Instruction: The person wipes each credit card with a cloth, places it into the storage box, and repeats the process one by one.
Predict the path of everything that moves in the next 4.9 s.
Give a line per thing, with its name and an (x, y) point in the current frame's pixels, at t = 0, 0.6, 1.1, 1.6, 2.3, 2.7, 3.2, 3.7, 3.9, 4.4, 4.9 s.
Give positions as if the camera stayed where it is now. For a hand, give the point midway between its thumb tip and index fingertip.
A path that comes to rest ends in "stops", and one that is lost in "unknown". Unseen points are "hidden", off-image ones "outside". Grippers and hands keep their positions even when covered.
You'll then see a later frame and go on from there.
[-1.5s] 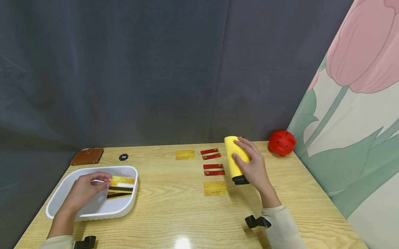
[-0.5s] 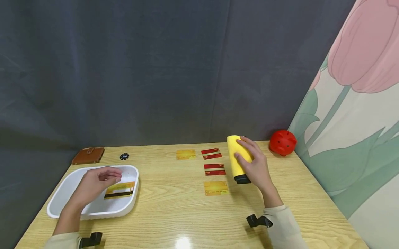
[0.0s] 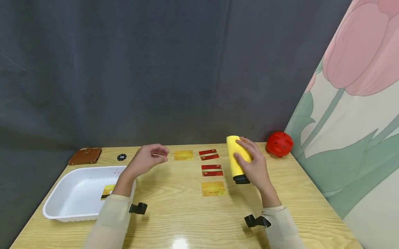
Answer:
folded yellow cloth: (238, 160) (242, 159) (241, 160) (242, 159) (242, 160) (241, 160) (240, 160) (236, 161) (232, 162) (220, 168) (209, 174)
yellow credit card: (183, 155) (183, 155) (185, 155) (183, 155) (182, 155) (183, 155) (188, 153) (192, 155) (195, 155) (199, 157) (193, 160)
left hand: (173, 156) (181, 150) (181, 151) (181, 154) (181, 156) (181, 156) (185, 154) (189, 157) (192, 157) (197, 158) (199, 160)
right hand: (240, 148) (243, 148) (244, 148) (243, 148) (243, 148) (243, 148) (242, 148) (238, 149) (233, 151) (220, 157) (208, 164)

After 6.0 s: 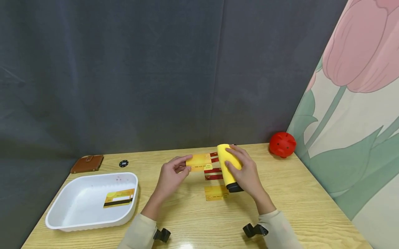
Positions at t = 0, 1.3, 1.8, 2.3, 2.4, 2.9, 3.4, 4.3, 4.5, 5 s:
folded yellow cloth: (230, 168) (231, 167) (231, 167) (231, 167) (231, 167) (227, 168) (216, 174) (213, 176) (217, 173) (233, 165)
yellow credit card: (199, 163) (193, 156) (192, 156) (191, 155) (193, 157) (195, 158) (197, 163) (196, 164) (198, 164) (195, 155)
left hand: (197, 163) (188, 158) (186, 156) (188, 158) (189, 159) (192, 160) (199, 165) (201, 167) (202, 167) (190, 160)
right hand: (230, 157) (231, 156) (231, 156) (231, 155) (231, 155) (228, 157) (215, 164) (212, 165) (217, 162) (233, 153)

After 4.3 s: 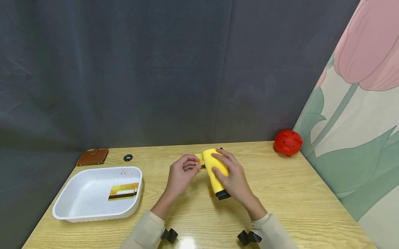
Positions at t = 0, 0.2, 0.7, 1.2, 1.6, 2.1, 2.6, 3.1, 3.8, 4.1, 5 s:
folded yellow cloth: (216, 174) (221, 171) (237, 163) (241, 161) stops
yellow credit card: (199, 161) (202, 161) (200, 152) (158, 152) (130, 166) (118, 179) (126, 182) (125, 182) (125, 186) (123, 190) (122, 195)
left hand: (205, 164) (206, 164) (194, 156) (151, 155) (123, 168) (112, 175) (120, 176) (119, 177) (120, 180) (119, 181) (125, 174)
right hand: (216, 162) (221, 159) (238, 151) (242, 149) stops

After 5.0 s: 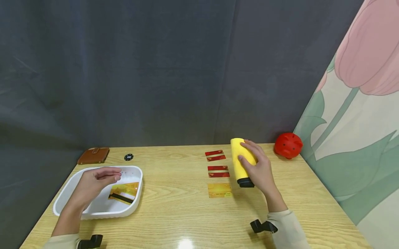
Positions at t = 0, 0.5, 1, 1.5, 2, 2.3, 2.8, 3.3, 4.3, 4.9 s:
folded yellow cloth: (243, 163) (246, 161) (249, 160) (260, 159) (262, 160) (263, 159) (265, 159) (258, 159) (224, 171) (214, 177)
yellow credit card: (220, 190) (220, 190) (220, 190) (220, 190) (219, 191) (215, 187) (204, 176) (193, 165) stops
left hand: (125, 174) (181, 165) (213, 182) (217, 190) (217, 192) (212, 186) (200, 172) (189, 166) (192, 165) (194, 167)
right hand: (244, 150) (248, 148) (251, 148) (263, 146) (265, 146) (266, 145) (268, 145) (260, 146) (224, 159) (213, 167)

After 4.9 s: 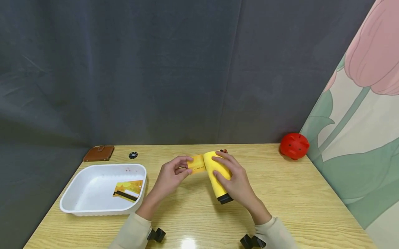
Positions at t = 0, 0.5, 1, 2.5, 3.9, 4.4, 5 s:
folded yellow cloth: (218, 177) (210, 183) (215, 179) (235, 168) (225, 173) (216, 178) (217, 178)
left hand: (197, 166) (198, 165) (200, 167) (189, 160) (192, 160) (201, 165) (203, 167)
right hand: (217, 167) (208, 173) (214, 169) (234, 157) (225, 161) (215, 167) (216, 167)

